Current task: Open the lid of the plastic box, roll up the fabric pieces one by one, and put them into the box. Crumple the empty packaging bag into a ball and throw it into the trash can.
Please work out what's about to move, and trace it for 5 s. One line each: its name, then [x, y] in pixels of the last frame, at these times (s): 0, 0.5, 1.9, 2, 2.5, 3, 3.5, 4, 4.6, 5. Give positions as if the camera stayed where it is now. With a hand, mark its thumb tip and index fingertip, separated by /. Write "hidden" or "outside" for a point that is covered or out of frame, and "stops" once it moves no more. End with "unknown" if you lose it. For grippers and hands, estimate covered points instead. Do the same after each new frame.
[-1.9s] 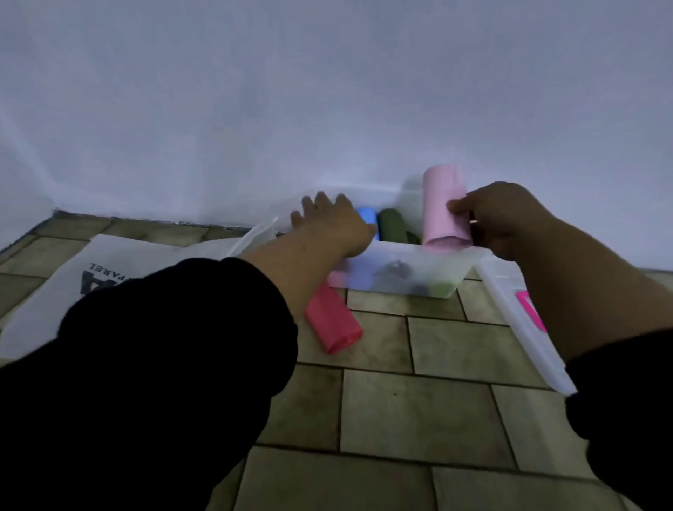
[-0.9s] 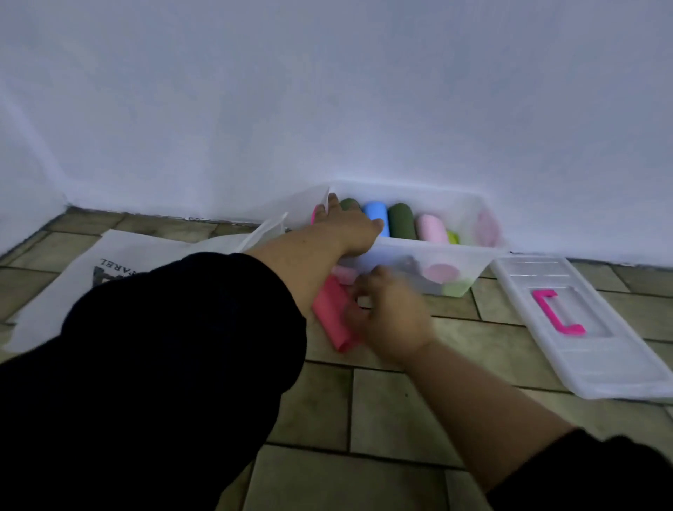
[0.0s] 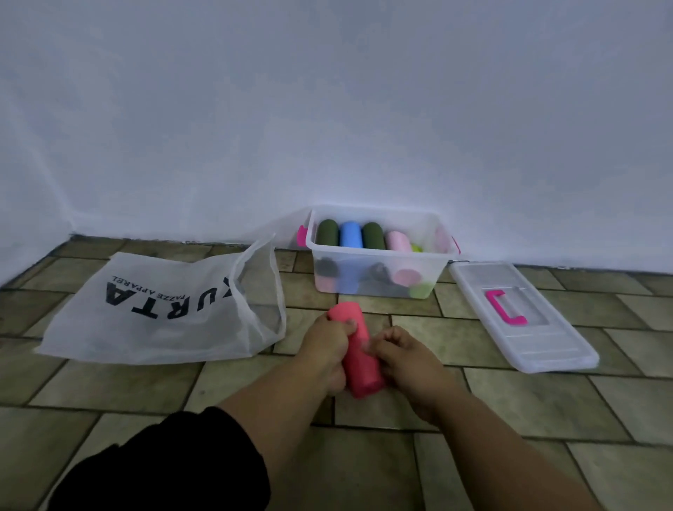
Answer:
red fabric roll: [355, 349] [424, 220] [419, 244] stops
white packaging bag with black lettering: [168, 308] [168, 308] [168, 308] [168, 308] [168, 308] [248, 350] [288, 378] [287, 362] [392, 368] [383, 382]
left hand: [357, 324]/[350, 316] [367, 221]/[331, 196] [372, 240]/[348, 239] [374, 238]/[348, 237] [277, 226]/[265, 206] [308, 379]/[280, 337] [248, 361]/[197, 306] [262, 308]/[218, 327] [391, 420]/[398, 373] [397, 340]/[376, 308]
right hand: [361, 348]/[372, 349] [428, 224]/[436, 214] [381, 245]/[374, 250] [382, 245]/[376, 250] [317, 269]/[317, 257] [340, 364]/[376, 353] [376, 382]/[388, 358] [259, 435]/[268, 425] [373, 453]/[404, 349] [400, 413]/[401, 376]

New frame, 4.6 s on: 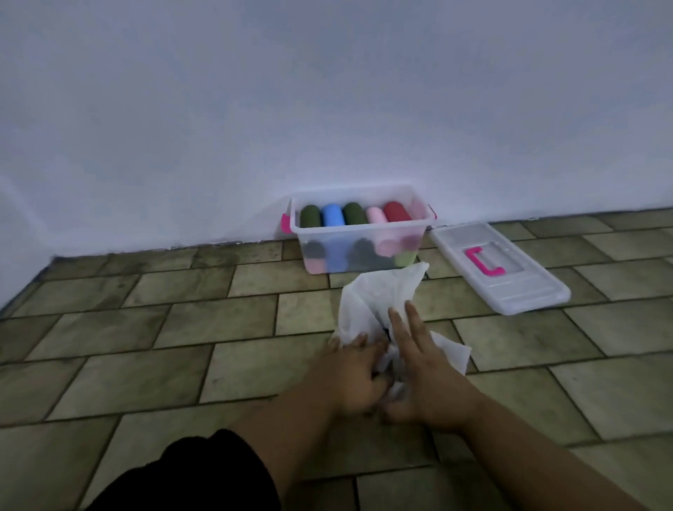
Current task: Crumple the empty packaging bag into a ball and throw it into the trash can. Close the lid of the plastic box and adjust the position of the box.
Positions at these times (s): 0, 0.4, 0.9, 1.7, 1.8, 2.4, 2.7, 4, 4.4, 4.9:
white packaging bag with black lettering: [387, 327] [381, 342] [410, 360] outside outside outside outside hidden hidden hidden
left hand: [392, 373]/[394, 333] [387, 302]/[365, 278] [403, 338]/[403, 343] [651, 503]/[608, 427] outside outside outside [456, 368]/[430, 330] [463, 357]/[431, 322] [531, 315]/[485, 288]
right hand: [380, 403]/[395, 307] [400, 366]/[396, 334] [415, 375]/[422, 335] outside outside outside outside [490, 374]/[493, 343] [493, 360]/[498, 340] [529, 283]/[577, 283]

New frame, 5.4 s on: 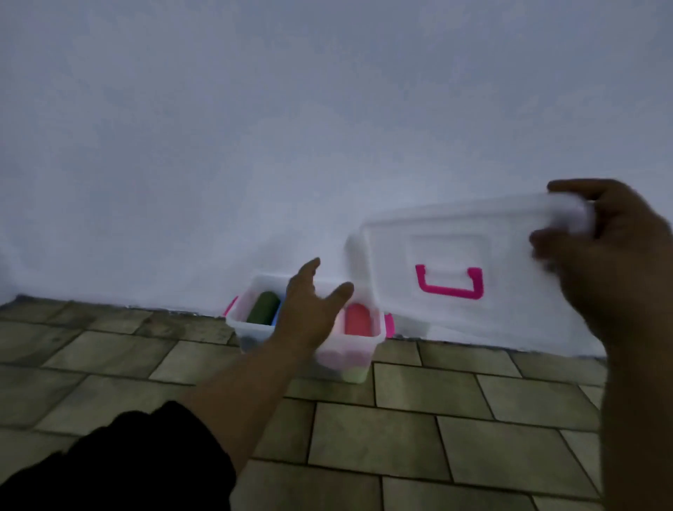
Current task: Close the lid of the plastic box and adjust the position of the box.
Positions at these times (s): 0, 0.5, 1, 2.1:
clear plastic lid with pink handle: [473, 274] [316, 302] [316, 312] [314, 311]
left hand: [348, 281]/[320, 256] [263, 287]/[232, 287] [254, 293]/[236, 300] [257, 278]/[240, 286]
right hand: [530, 232]/[549, 181] [362, 281]/[381, 274] [372, 299]/[375, 306] [353, 288]/[376, 284]

